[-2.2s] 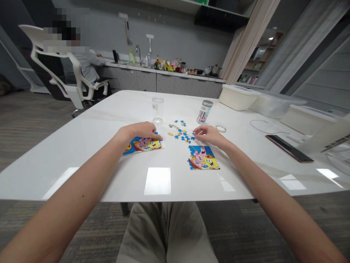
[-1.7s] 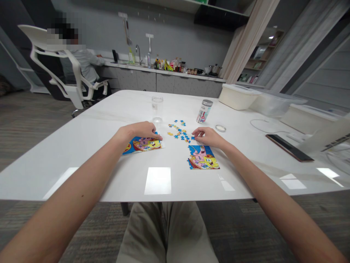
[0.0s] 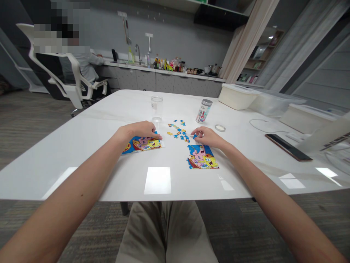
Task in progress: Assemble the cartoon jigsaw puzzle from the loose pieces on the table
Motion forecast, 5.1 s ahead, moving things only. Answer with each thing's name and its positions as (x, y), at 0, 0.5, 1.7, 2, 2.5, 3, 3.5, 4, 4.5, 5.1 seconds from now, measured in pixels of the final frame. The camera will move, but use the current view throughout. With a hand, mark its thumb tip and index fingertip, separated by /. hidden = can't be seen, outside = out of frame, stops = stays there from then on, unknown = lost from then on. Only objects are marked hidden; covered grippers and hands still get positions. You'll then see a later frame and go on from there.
blue jigsaw piece: (195, 137) (193, 134) (184, 142) (184, 141) (184, 143) (184, 136) (198, 130) (200, 133) hidden hidden
left hand: (162, 139)/(150, 139) (164, 139)/(153, 139) (182, 144)/(181, 146) (180, 144)/(181, 146) (181, 144)/(181, 146) (182, 135)/(181, 138) (162, 129)/(156, 132) (160, 136)/(155, 139) (160, 129)/(155, 134) (162, 139)/(149, 140)
right hand: (197, 139)/(191, 136) (196, 134)/(190, 133) (186, 142)/(183, 140) (187, 142)/(184, 141) (186, 143)/(183, 143) (187, 136)/(184, 137) (200, 132)/(197, 131) (194, 134)/(191, 134) (190, 138)/(188, 136) (191, 140)/(189, 139)

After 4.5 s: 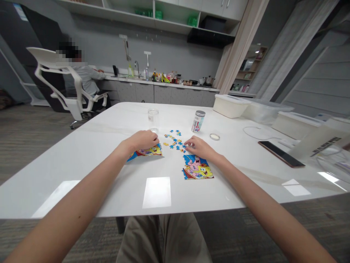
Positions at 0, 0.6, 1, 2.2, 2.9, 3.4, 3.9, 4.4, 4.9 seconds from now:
blue jigsaw piece: hidden (184, 150) (184, 148) (195, 145) (180, 156) (188, 144) (195, 144) hidden hidden
left hand: (157, 141)/(152, 145) (159, 151)/(146, 152) stops
right hand: (186, 148)/(184, 146) (187, 150)/(186, 149) (189, 149)/(186, 148) (191, 146)/(186, 146) (182, 158)/(180, 155) (190, 146)/(187, 146) (198, 142)/(194, 142) (190, 146)/(188, 144) (194, 146)/(187, 143)

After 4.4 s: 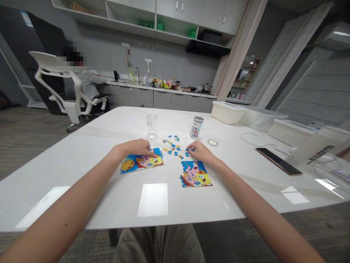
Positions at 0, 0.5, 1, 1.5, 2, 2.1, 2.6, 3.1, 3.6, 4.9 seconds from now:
multicolored jigsaw piece: hidden hidden (164, 141) (164, 141) (164, 142) (165, 142) (164, 143) (180, 159) (181, 158) (180, 167)
right hand: (189, 151)/(186, 150) (192, 151)/(185, 148) (190, 153)/(185, 149) (185, 149)/(181, 147) (164, 141)/(163, 141) (166, 141)/(164, 142) (164, 143)/(162, 144) (180, 159)/(180, 159) (182, 159)/(180, 158) (182, 166)/(178, 163)

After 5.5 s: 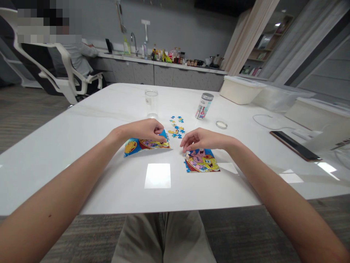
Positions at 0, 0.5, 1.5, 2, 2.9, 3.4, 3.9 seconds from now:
left hand: (167, 144)/(154, 140) (176, 172)/(187, 165) (177, 174)/(188, 166) (176, 173)/(187, 165) (179, 165)/(179, 163) (160, 145)/(147, 143) (161, 147)/(149, 144)
right hand: (186, 152)/(181, 149) (187, 153)/(181, 150) (187, 151)/(181, 150) (188, 153)/(180, 153) (207, 130)/(199, 130) (207, 132)/(201, 133) (202, 133)/(198, 133)

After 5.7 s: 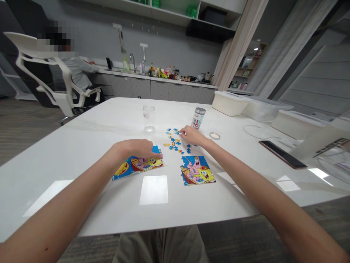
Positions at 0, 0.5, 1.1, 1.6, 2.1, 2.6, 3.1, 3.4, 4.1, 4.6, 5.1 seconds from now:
blue patterned jigsaw piece: (178, 133) (177, 133) (178, 141) (182, 155) (182, 158) (182, 160) (181, 160) (181, 160) (181, 162) hidden hidden
left hand: (164, 159)/(143, 162) (164, 159)/(145, 162) (164, 159)/(144, 161) (163, 159)/(144, 162) (163, 160)/(144, 162) (165, 166)/(153, 163) (172, 176)/(182, 171) (172, 175)/(182, 171) (173, 176)/(181, 170) (172, 175)/(182, 169) (174, 173)/(180, 164)
right hand: (182, 135)/(179, 134) (176, 131)/(176, 131) (178, 140)/(176, 140) (184, 156)/(181, 155) (184, 159)/(181, 157) (183, 161)/(180, 157) (182, 162)/(179, 159) (182, 162)/(179, 159) (182, 162)/(179, 161) (182, 155)/(179, 157) (181, 144)/(187, 153)

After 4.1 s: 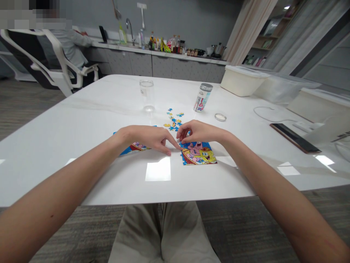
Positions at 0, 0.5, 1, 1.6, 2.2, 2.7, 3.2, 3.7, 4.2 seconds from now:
left hand: (171, 156)/(181, 151) (170, 155)/(182, 149) (173, 153)/(180, 145) (169, 133)/(169, 127) (165, 132)/(171, 127) (164, 132)/(175, 128) (165, 131)/(168, 124) (164, 132)/(170, 128) (163, 131)/(165, 128)
right hand: (182, 143)/(179, 141) (182, 136)/(179, 137) (182, 124)/(187, 135) (193, 132)/(189, 130) (196, 127)/(192, 124) (191, 126)/(186, 124) (192, 128)/(184, 124) (186, 127)/(183, 126) (187, 126)/(181, 127)

